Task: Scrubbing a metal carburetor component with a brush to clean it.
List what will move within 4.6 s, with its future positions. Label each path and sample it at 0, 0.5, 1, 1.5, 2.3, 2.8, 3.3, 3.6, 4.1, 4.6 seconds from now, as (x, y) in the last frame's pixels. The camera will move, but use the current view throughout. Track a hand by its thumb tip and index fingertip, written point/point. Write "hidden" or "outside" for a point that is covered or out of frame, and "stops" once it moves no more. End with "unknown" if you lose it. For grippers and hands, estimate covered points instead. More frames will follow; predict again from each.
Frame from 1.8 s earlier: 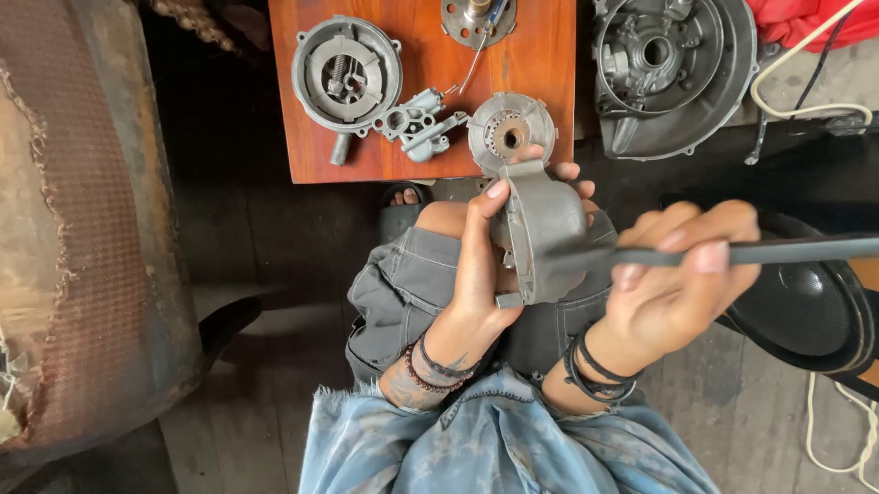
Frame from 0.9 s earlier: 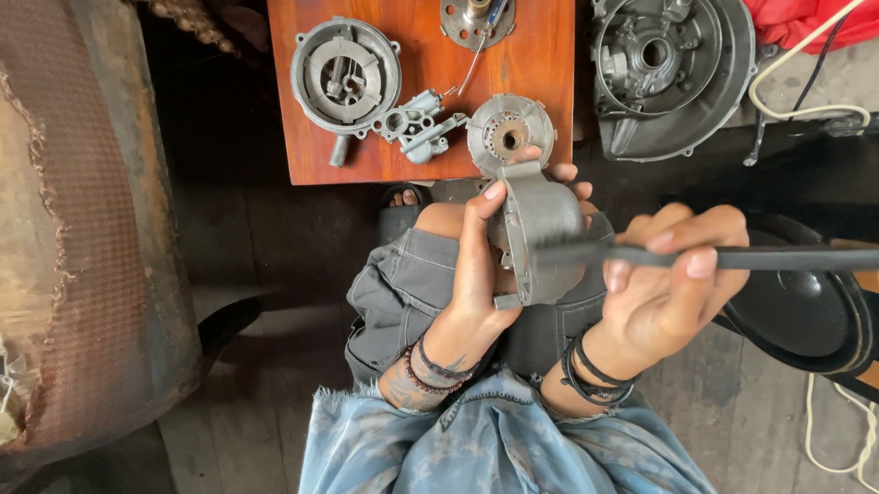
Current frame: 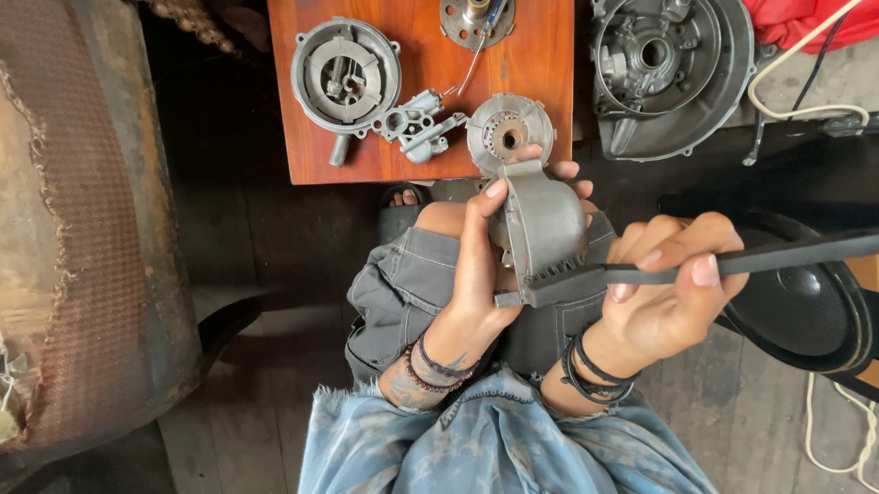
right hand: (701, 251)/(654, 269) (701, 249)/(650, 250) (685, 253)/(644, 251) (686, 262)/(639, 271) (687, 268)/(631, 267) (690, 253)/(638, 240) (692, 265)/(631, 265) (675, 257)/(621, 243) (692, 260)/(638, 253) (692, 264)/(634, 264)

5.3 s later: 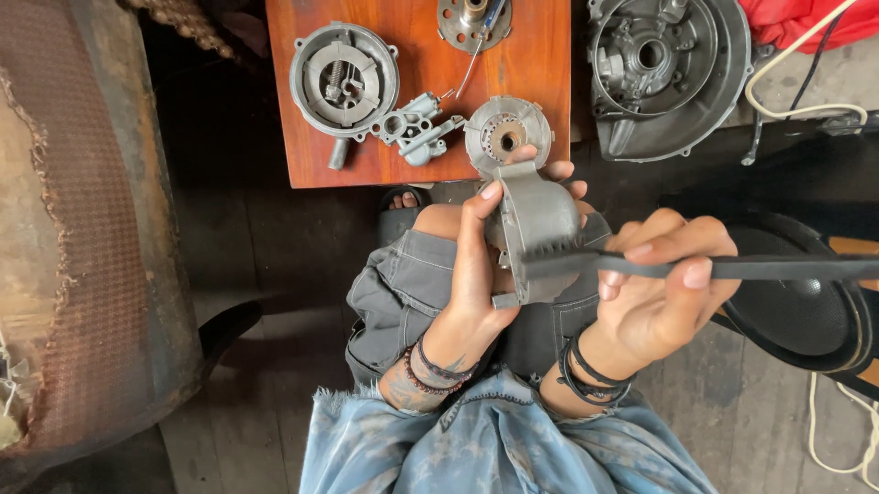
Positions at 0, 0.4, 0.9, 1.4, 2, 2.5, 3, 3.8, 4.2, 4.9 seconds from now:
right hand: (695, 259)/(640, 262) (693, 255)/(633, 261) (688, 256)/(634, 265) (686, 260)/(629, 264) (669, 257)/(622, 241) (676, 255)/(625, 245) (675, 253)/(625, 243) (686, 255)/(638, 259) (692, 257)/(644, 270) (675, 253)/(625, 247)

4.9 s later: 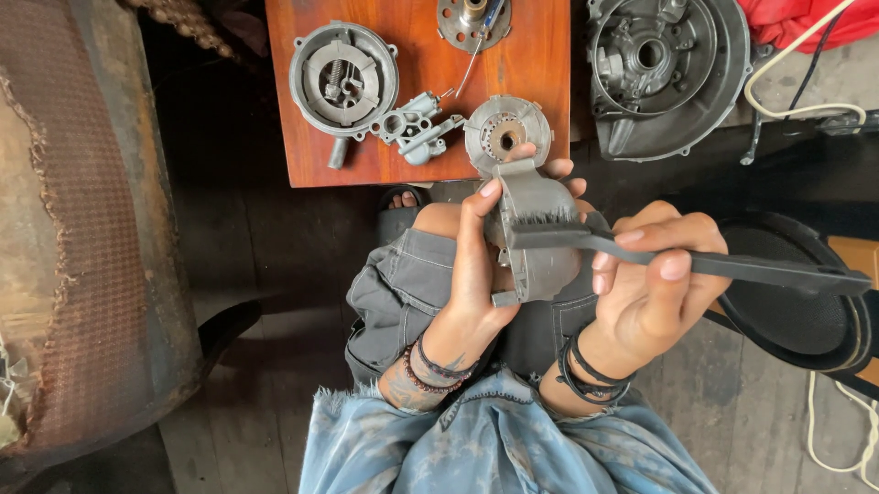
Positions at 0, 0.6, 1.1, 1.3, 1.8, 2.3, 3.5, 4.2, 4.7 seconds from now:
right hand: (674, 252)/(624, 246) (683, 253)/(635, 255) (687, 254)/(641, 265) (695, 254)/(644, 268) (694, 250)/(647, 258) (694, 252)/(644, 266) (693, 254)/(641, 267) stops

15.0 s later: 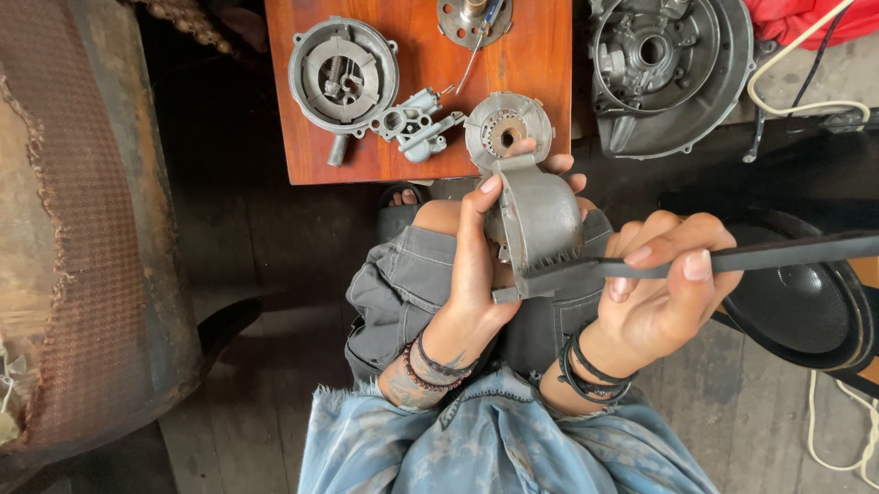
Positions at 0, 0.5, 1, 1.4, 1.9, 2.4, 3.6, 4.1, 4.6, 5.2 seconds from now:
right hand: (694, 250)/(644, 267) (690, 246)/(642, 267) (697, 244)/(645, 256) (695, 248)/(647, 262) (690, 242)/(638, 250) (689, 246)/(639, 254) (695, 243)/(640, 245) (695, 248)/(643, 264) (689, 247)/(638, 264) (698, 246)/(653, 259)

